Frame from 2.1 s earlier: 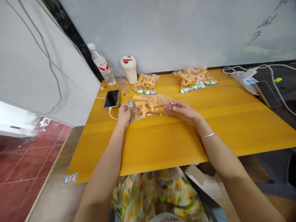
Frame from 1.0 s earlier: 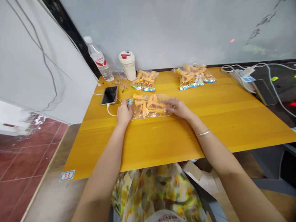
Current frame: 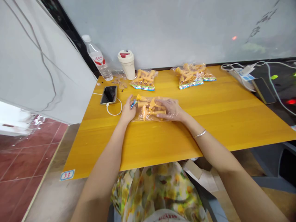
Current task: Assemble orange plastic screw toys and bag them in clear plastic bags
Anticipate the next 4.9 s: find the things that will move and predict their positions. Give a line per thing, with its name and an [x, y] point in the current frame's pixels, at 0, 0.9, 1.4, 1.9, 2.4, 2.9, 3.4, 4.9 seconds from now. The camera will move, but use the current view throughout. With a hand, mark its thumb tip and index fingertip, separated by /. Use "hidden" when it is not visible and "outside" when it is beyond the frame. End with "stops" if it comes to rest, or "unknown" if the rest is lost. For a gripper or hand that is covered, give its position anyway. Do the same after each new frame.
clear plastic bag with colorful header: [152, 109] [152, 113] [151, 112] [149, 110] [148, 109] [119, 100] hidden [159, 80]
left hand: [135, 106]/[136, 96] [137, 107]/[139, 105] [131, 103]/[128, 95] unknown
right hand: [157, 116]/[156, 101] [157, 120]/[154, 104] [159, 118]/[153, 105] [156, 117]/[154, 103] [160, 118]/[154, 106] [163, 115]/[157, 104] [158, 118]/[155, 103] [158, 123]/[154, 106]

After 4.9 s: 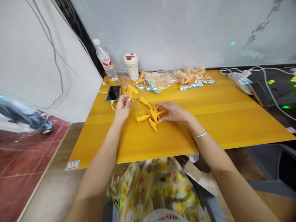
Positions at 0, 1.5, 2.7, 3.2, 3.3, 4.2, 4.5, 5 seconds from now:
orange T-handle corkscrew: [148, 104] [148, 104] [151, 95] [148, 94] [148, 94] [151, 94] [150, 94] [149, 92]
orange T-handle corkscrew: [132, 91] [147, 106] [154, 99] [154, 100] [153, 101] [154, 105] [158, 97] [156, 96]
left hand: [130, 98]/[130, 98] [142, 108]/[145, 105] [148, 100]/[150, 97] [149, 103]/[152, 101] [149, 103]/[152, 101] [149, 106]/[153, 97] [151, 102]/[152, 91] [144, 117]/[146, 112]
right hand: [159, 121]/[155, 104] [159, 108]/[155, 106] [157, 114]/[153, 108] [158, 113]/[154, 109] stops

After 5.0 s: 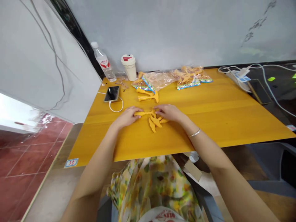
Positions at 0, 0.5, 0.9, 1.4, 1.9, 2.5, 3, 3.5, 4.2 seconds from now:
orange T-handle corkscrew: [146, 113] [151, 105] [150, 106] [146, 103] stops
orange T-handle corkscrew: [157, 121] [158, 121] [156, 98] [144, 97] [151, 119] [150, 114] stops
orange T-handle corkscrew: [155, 125] [155, 125] [155, 125] [156, 124] [156, 106] [152, 108] [156, 123] stops
left hand: [141, 116]/[143, 112] [139, 104]/[141, 101] [142, 105]/[144, 102] [143, 106]/[143, 101] [148, 114]/[150, 111] [152, 113]/[153, 106] [150, 124]/[154, 122] [145, 102]/[144, 96] [138, 98]/[140, 97]
right hand: [157, 113]/[154, 109] [162, 115]/[158, 113] [158, 106]/[156, 103] [157, 124]/[154, 119] [156, 116]/[153, 104] [156, 106]/[160, 102] [160, 108]/[158, 104] [158, 100]/[156, 95] [163, 81]/[162, 81]

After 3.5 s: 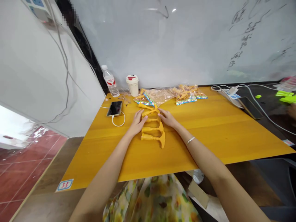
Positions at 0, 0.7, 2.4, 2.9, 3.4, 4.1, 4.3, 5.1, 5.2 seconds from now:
orange T-handle corkscrew: [153, 120] [153, 120] [153, 120] [146, 119] [149, 118] stops
orange T-handle corkscrew: [156, 139] [156, 139] [156, 139] [156, 139] [156, 139] [153, 132] [153, 132] [156, 122] [155, 123]
left hand: [147, 117]/[145, 111] [140, 113]/[142, 112] unknown
right hand: [158, 115]/[156, 110] [162, 98]/[162, 97] [154, 114]/[153, 112] [151, 120]/[152, 117] [155, 123]/[155, 121] [165, 116]/[164, 116] [164, 116]/[163, 117] [158, 125]/[159, 125] [159, 125]/[159, 129]

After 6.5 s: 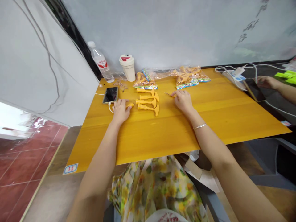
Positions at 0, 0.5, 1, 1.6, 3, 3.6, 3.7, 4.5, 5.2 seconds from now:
orange T-handle corkscrew: [150, 109] [150, 108] [151, 103] [153, 104] [176, 97] stops
orange plastic corkscrew sleeve: hidden [144, 108] [143, 103] [142, 105] [134, 107] stops
left hand: [130, 106]/[129, 102] [140, 112]/[144, 106] [140, 106]/[141, 102] [138, 101]/[138, 104] [137, 107]/[128, 99] [136, 109]/[129, 100] [137, 109]/[130, 100] [137, 109]/[131, 100] [137, 108]/[133, 94]
right hand: [177, 98]/[171, 96] [154, 113]/[155, 108] [158, 103]/[157, 102] [157, 108]/[156, 108] [180, 96]/[179, 93] [179, 96]/[179, 93] [180, 96]/[179, 93] [180, 94]/[180, 91] [151, 109]/[148, 102]

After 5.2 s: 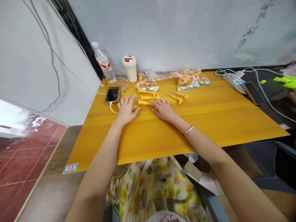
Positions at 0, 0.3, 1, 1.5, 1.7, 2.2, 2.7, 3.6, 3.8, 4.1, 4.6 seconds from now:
orange T-handle corkscrew: [148, 103] [149, 107] [153, 105] [163, 99] [183, 87] [191, 91] [190, 91] [192, 96] stops
orange plastic corkscrew sleeve: [142, 102] [146, 106] [145, 106] [135, 104] [120, 94] [122, 99] [126, 103] hidden hidden hidden [122, 105]
left hand: [139, 108]/[135, 95] [148, 112]/[148, 101] [146, 109]/[145, 104] [134, 98]/[136, 102] [118, 94]/[118, 93] [122, 103]/[121, 96] [123, 103]/[125, 100] [134, 104]/[137, 99] [136, 104]/[139, 100] [137, 105]/[140, 100] [144, 106]/[143, 98]
right hand: [152, 110]/[150, 103] [154, 108]/[150, 105] [157, 107]/[155, 104] [168, 103]/[164, 106] [182, 90]/[177, 90] [194, 92]/[193, 90] [190, 93]/[190, 93] [160, 102]/[156, 97] [158, 105]/[157, 98] [158, 101]/[158, 98] [157, 105]/[159, 102]

